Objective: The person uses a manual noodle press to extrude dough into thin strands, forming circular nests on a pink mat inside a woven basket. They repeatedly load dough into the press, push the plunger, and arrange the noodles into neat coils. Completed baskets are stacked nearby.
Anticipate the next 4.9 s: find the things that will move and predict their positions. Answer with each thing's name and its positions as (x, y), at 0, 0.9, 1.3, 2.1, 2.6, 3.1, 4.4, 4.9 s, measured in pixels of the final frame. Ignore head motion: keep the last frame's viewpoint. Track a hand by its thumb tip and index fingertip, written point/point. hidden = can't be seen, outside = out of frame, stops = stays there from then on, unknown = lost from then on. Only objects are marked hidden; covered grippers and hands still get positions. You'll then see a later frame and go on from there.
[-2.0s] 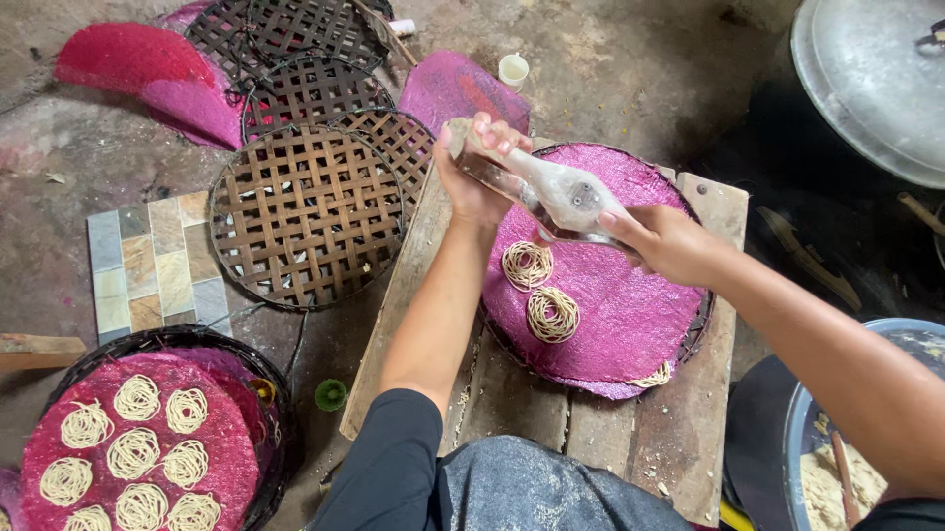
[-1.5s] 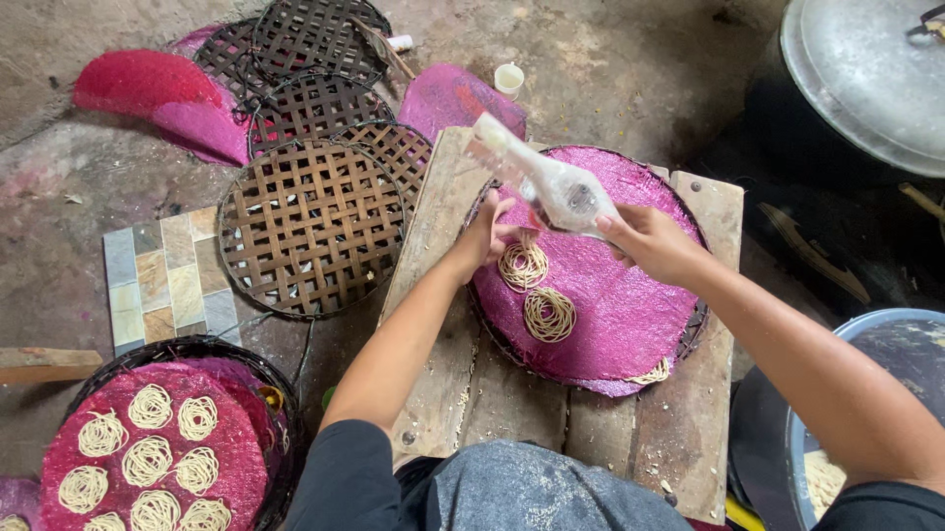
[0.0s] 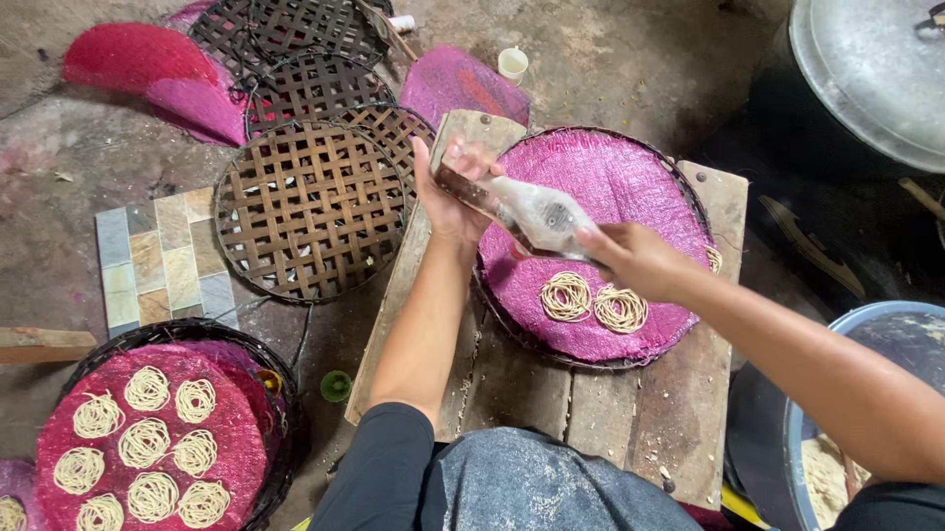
wooden noodle press: (543, 221) (559, 205) (565, 203) (543, 166) (537, 153) (552, 145) (736, 286) (807, 338)
woven basket tray with pink mat: (595, 246) (595, 246) (595, 246) (595, 246) (595, 246) (595, 246) (584, 252) (591, 265)
left hand: (410, 140)/(450, 160) (428, 131)/(467, 144) (501, 177)/(530, 201) (427, 84)/(460, 113) (415, 76)/(455, 102) (440, 80)/(478, 88) (471, 202)/(460, 169) (466, 295)/(461, 268)
right hand: (580, 233)/(587, 257) (594, 214)/(604, 222) (601, 218)/(607, 216) (579, 177)/(584, 191) (571, 160)/(577, 168) (590, 152)/(598, 160) (756, 363)/(695, 356) (801, 403)/(727, 369)

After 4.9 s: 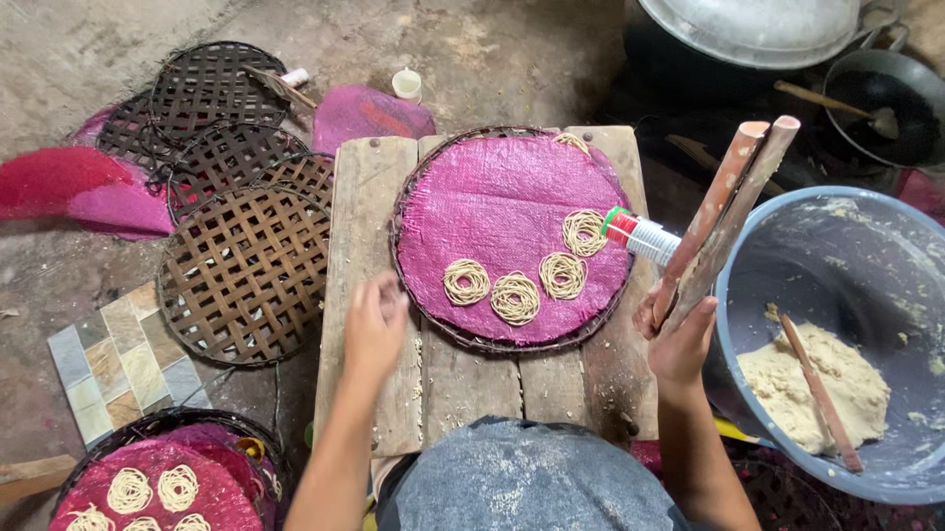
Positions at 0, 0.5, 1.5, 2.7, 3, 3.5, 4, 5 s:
wooden noodle press: (712, 243) (719, 273) (492, 431) (684, 296) (760, 334) (764, 336) (758, 292) (791, 302)
woven basket tray with pink mat: (512, 239) (513, 247) (516, 297) stops
long wooden spatula: (817, 386) (817, 386) (817, 386) (800, 394) (788, 415) (766, 451) (782, 421) (853, 348)
left hand: (404, 301)/(393, 278) (397, 237)/(382, 226) (497, 414)/(496, 394) (678, 333)/(681, 314) (772, 370)/(783, 320) (780, 351)/(787, 309) (767, 315)/(770, 267) (775, 343)/(804, 291)
right hand: (722, 304)/(658, 296) (730, 335)/(678, 317) (560, 434)/(585, 394) (810, 421)/(823, 412) (840, 454)/(836, 453) (773, 467)/(759, 463) (842, 482)/(820, 462) (876, 369)/(854, 336)

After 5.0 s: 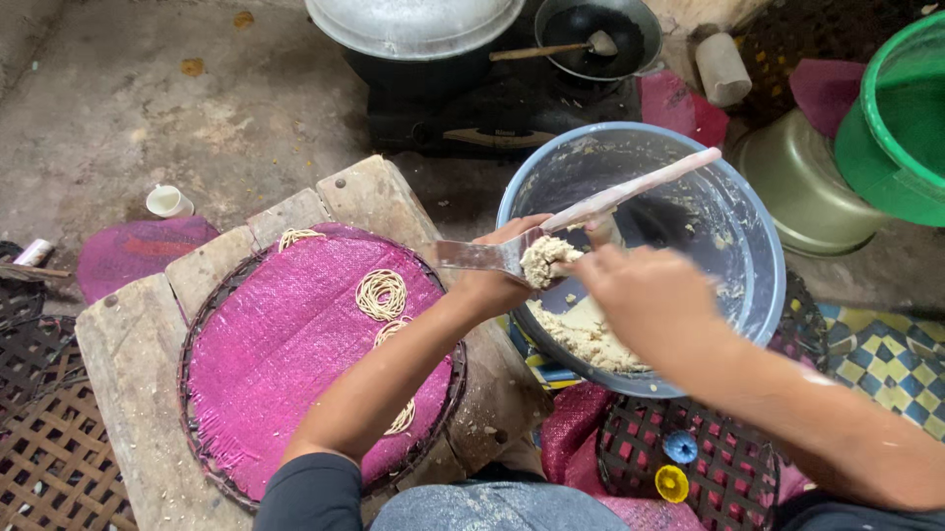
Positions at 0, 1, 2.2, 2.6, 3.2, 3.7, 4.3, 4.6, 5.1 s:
wooden noodle press: (549, 236) (547, 196) (492, 217) (533, 179) (465, 201) (330, 354) (272, 374) (258, 381) (265, 350)
long wooden spatula: (573, 265) (590, 266) (584, 253) (600, 250) (638, 243) (604, 315) stops
left hand: (558, 275)/(552, 222) (553, 231)/(515, 147) (494, 257)/(484, 198) (540, 214)/(516, 136) (480, 246)/(481, 226) (365, 395)/(353, 349) (292, 399)/(277, 371) outside/(77, 322) (62, 387)/(95, 377)
right hand: (603, 271)/(579, 251) (605, 298)/(601, 265) (619, 272)/(599, 250) (611, 284)/(603, 254) (642, 256)/(666, 209) (348, 295)/(332, 173) (305, 381)/(287, 323) (357, 333)/(375, 395) (334, 332)/(379, 347)

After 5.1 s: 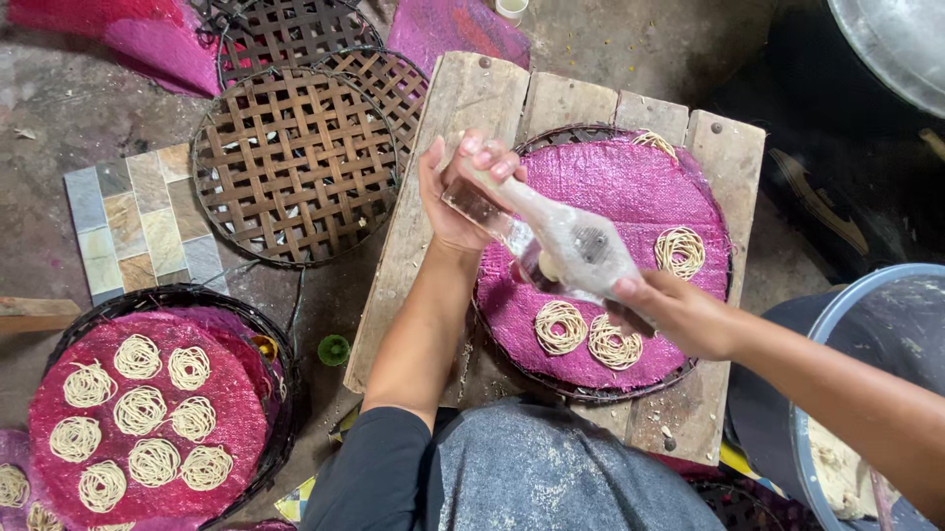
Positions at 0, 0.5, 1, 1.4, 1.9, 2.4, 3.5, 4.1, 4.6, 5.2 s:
wooden noodle press: (573, 248) (573, 241) (596, 230) (614, 209) (665, 271) (666, 262) (673, 233) (618, 216) (582, 172) (588, 148)
left hand: (438, 142)/(464, 158) (435, 134)/(466, 150) (483, 129)/(535, 136) (513, 220)/(522, 195) (555, 150)/(603, 170) (564, 152)/(592, 171) (605, 194)/(612, 214) (478, 90)/(525, 118) (440, 85)/(479, 113) (451, 57)/(489, 72)
right hand: (627, 283)/(618, 313) (617, 269)/(614, 307) (642, 260)/(631, 271) (655, 251)/(638, 269) (726, 298)/(692, 346) (713, 286)/(704, 336) (717, 268)/(693, 273) (664, 231)/(656, 284) (622, 189)/(628, 213) (632, 165)/(638, 166)

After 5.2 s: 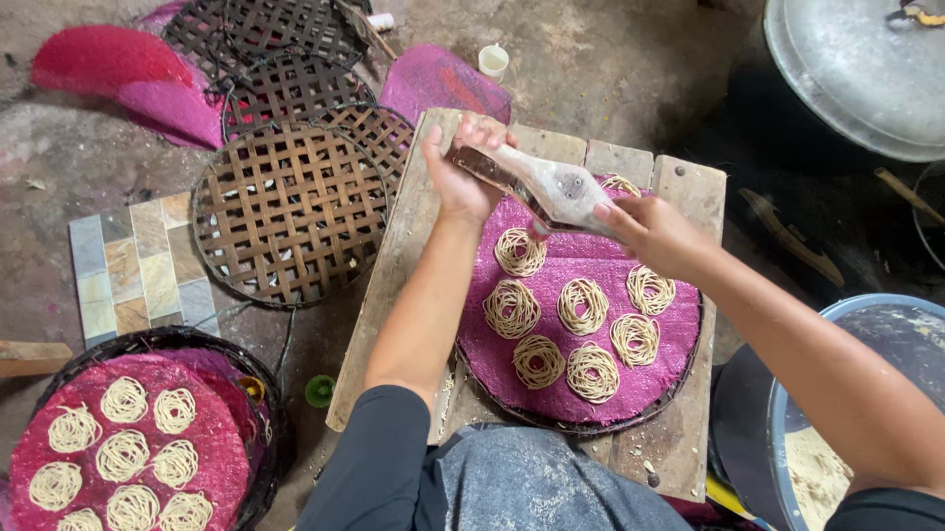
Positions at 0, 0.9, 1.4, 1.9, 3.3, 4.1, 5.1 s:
wooden noodle press: (558, 193) (586, 210) (585, 188) (597, 185) (782, 309) (803, 391) (802, 383)
woven basket tray with pink mat: (576, 301) (576, 301) (576, 301) (576, 301) (576, 301) (593, 311) (577, 265)
left hand: (430, 116)/(463, 129) (487, 137)/(527, 140) (481, 89)/(516, 120) (493, 97)/(523, 124) (432, 293)/(416, 272) (504, 200)/(510, 184) (459, 294)/(445, 252)
right hand: (599, 208)/(609, 208) (632, 225)/(618, 265) (623, 198)/(620, 219) (631, 196)/(634, 212) (778, 392)/(740, 347) (803, 429)/(729, 390) (782, 428)/(719, 396)

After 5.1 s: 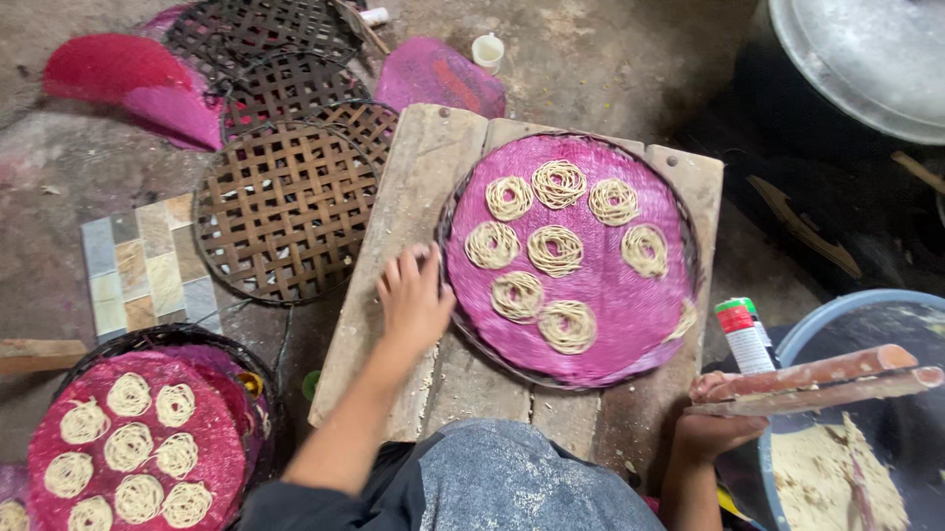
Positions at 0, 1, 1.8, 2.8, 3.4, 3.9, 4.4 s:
wooden noodle press: (805, 383) outside (816, 400) (837, 445) (845, 379) (847, 404) (855, 375)
woven basket tray with pink mat: (569, 260) (554, 294) stops
long wooden spatula: (858, 479) (858, 479) (858, 479) (731, 511) (786, 519) (836, 453) (881, 437)
left hand: (448, 290)/(433, 248) (625, 514)/(644, 496) (781, 441)/(780, 428) (835, 466)/(883, 417) (832, 411)/(873, 354) (792, 423)/(860, 376) (810, 411)/(877, 367)
right hand: (780, 431)/(717, 395) outside outside outside/(739, 499) outside (856, 503)/(860, 501) outside/(930, 461)

